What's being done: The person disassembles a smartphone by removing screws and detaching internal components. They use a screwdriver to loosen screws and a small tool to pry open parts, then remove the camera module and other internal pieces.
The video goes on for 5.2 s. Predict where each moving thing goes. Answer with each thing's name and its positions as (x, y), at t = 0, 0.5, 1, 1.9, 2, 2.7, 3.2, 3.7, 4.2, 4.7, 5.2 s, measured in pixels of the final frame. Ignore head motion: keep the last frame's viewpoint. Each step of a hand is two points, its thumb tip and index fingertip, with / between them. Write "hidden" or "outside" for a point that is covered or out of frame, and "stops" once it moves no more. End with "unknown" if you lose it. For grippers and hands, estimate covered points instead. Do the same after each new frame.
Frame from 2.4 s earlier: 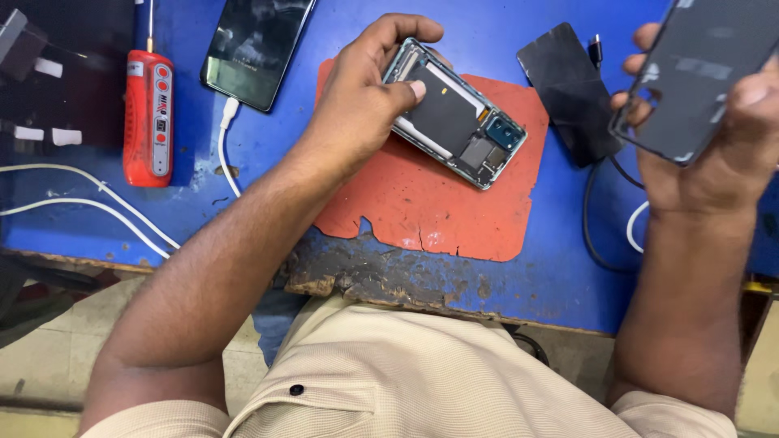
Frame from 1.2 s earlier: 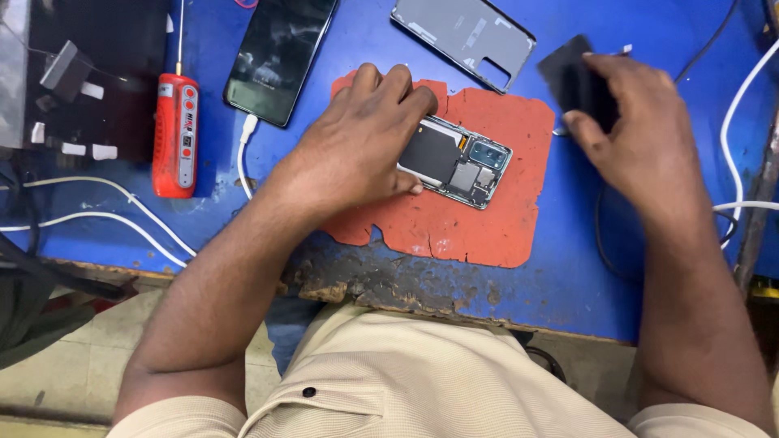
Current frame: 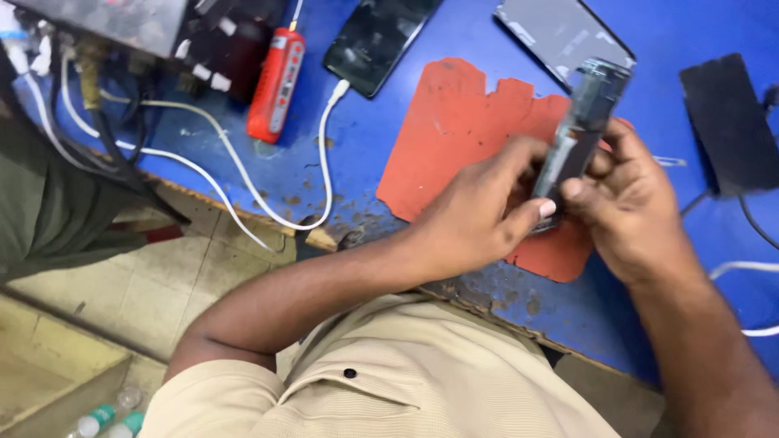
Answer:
opened smartphone with exposed internals: (579, 140) (552, 177) (560, 165) (578, 150) (580, 152) (578, 151) (577, 152) (582, 152) (583, 152) (580, 148) (579, 147)
red electric rotary tool with metal rod: (276, 84) (291, 83) (513, 206) (694, 248) (688, 256) (665, 261) (647, 255) (645, 256) (631, 247) (612, 233) (595, 230)
left hand: (554, 196)/(551, 160) (321, 123)/(293, 84) (492, 251)/(487, 195) (492, 186)/(525, 117) (493, 186)/(525, 119) (491, 184)/(526, 122) (491, 185)/(528, 128) (494, 184)/(530, 127) (496, 184)/(533, 127) (496, 182)/(532, 126) (493, 183)/(546, 109)
right hand: (569, 183)/(587, 122) (599, 167)/(609, 136) (554, 230)/(554, 151) (675, 241)/(712, 207) (673, 248)/(706, 217) (649, 252)/(689, 215) (636, 241)/(674, 204) (636, 246)/(670, 208) (623, 237)/(660, 197) (605, 222)/(639, 182) (589, 219)/(617, 183)

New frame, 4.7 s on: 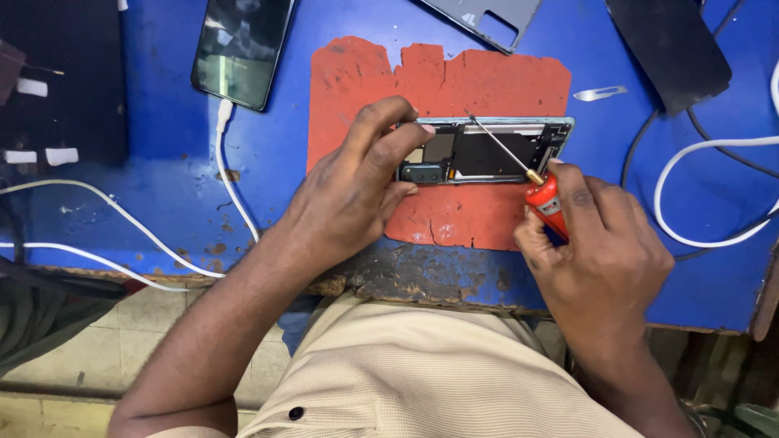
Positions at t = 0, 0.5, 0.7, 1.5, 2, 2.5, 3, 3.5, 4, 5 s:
opened smartphone with exposed internals: (480, 151) (476, 151) (475, 152) (470, 151) (473, 154) (473, 156) (471, 157) (468, 158) (461, 160) (453, 169)
red electric rotary tool with metal rod: (550, 204) (531, 201) (523, 200) (529, 203) (528, 205) (520, 210) (503, 212) (492, 202) (492, 199) (492, 208)
left hand: (410, 190)/(422, 132) (408, 190)/(428, 113) (408, 189)/(424, 105) (397, 179)/(446, 119) (400, 182)/(436, 118) (404, 187)/(430, 117) (406, 186)/(421, 117) (403, 187)/(413, 111) (403, 195)/(396, 93) (415, 215)/(396, 92)
right hand: (533, 211)/(557, 165) (518, 206)/(536, 165) (508, 206)/(526, 161) (521, 204)/(533, 157) (517, 210)/(531, 165) (508, 216)/(524, 171) (488, 221)/(503, 174) (478, 211)/(489, 161) (480, 206)/(489, 164) (480, 221)/(487, 172)

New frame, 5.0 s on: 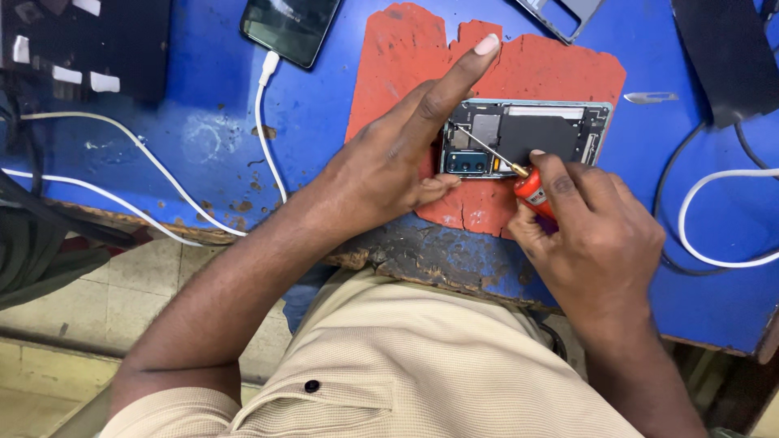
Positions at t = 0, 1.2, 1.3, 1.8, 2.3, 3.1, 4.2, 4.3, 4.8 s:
opened smartphone with exposed internals: (526, 139) (503, 139) (503, 139) (501, 140) (499, 140) (505, 144) (542, 144) stops
red electric rotary tool with metal rod: (537, 196) (538, 185) (538, 184) (539, 183) (546, 191) (577, 243) (646, 246) stops
left hand: (457, 193)/(481, 48) (449, 188)/(469, 42) (448, 189)/(467, 45) (446, 188)/(463, 45) (439, 191)/(464, 49) (432, 195)/(463, 114) (475, 202)/(476, 133) stops
right hand: (520, 208)/(540, 156) (532, 199)/(531, 150) (533, 199)/(533, 149) (529, 204)/(526, 152) (537, 205)/(530, 156) (558, 248)/(580, 202) (626, 244)/(661, 214) (626, 247)/(661, 213) (617, 245)/(655, 213)

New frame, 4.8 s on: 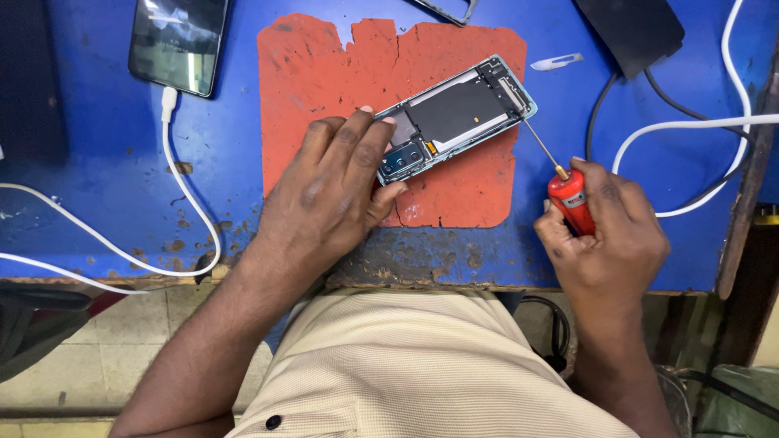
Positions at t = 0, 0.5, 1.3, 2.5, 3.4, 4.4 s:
red electric rotary tool with metal rod: (573, 202) (563, 205) (530, 213) (494, 226) (485, 228) (483, 228)
right hand: (554, 204)/(578, 166) (544, 207)/(567, 168) (517, 214)/(533, 175) (483, 229)/(492, 186) (474, 233)/(480, 188) (474, 233)/(478, 187)

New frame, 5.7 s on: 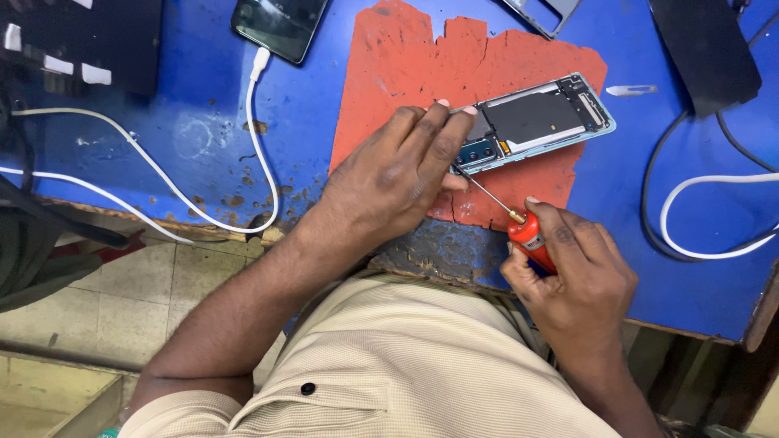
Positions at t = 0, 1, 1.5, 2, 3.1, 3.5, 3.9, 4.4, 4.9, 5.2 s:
opened smartphone with exposed internals: (529, 124) (527, 127) (507, 137) (507, 137) (507, 137) (507, 137) (507, 137) (501, 129) stops
red electric rotary tool with metal rod: (533, 241) (580, 235) (565, 237) (494, 305) (475, 340) (598, 251) (572, 204) (560, 192) (550, 191) (550, 194)
left hand: (465, 184)/(465, 107) (461, 192)/(465, 116) (451, 196)/(474, 158) (424, 260)/(417, 247) (363, 291)/(347, 294) (325, 137)/(355, 95) (375, 139)/(393, 108) (399, 154)/(429, 103) (399, 152)/(429, 96) (401, 150)/(431, 94)
right hand: (517, 246)/(535, 201) (561, 245)/(583, 197) (548, 248)/(555, 195) (478, 331)/(472, 276) (478, 354)/(478, 312) (563, 260)/(601, 215) (562, 212)/(568, 174) (556, 201)/(555, 162) (552, 190)/(545, 159) (557, 205)/(550, 168)

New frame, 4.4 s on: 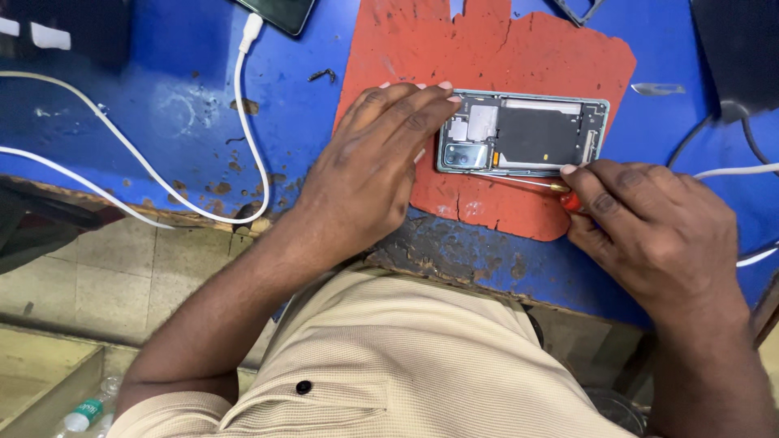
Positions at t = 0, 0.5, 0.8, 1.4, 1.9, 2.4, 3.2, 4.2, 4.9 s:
opened smartphone with exposed internals: (522, 134) (519, 130) (520, 130) (516, 129) (516, 131) (518, 133) (515, 141) (497, 124) (492, 124)
red electric rotary tool with metal rod: (577, 204) (567, 203) (565, 205) (551, 206) (544, 214) (530, 233) (483, 284) (475, 287) (461, 257)
left hand: (408, 152)/(447, 100) (408, 150)/(447, 92) (410, 148)/(449, 90) (401, 149)/(444, 88) (408, 149)/(445, 84) (414, 171)/(446, 82) (420, 184)/(452, 93) (373, 168)/(424, 113) (362, 165)/(409, 99)
right hand: (570, 212)/(575, 173) (568, 201)/(565, 169) (571, 217)/(569, 178) (554, 214)/(553, 175) (541, 229)/(543, 180) (518, 244)/(530, 191) (463, 291)/(492, 241) (452, 291)/(483, 241) (439, 265)/(468, 214)

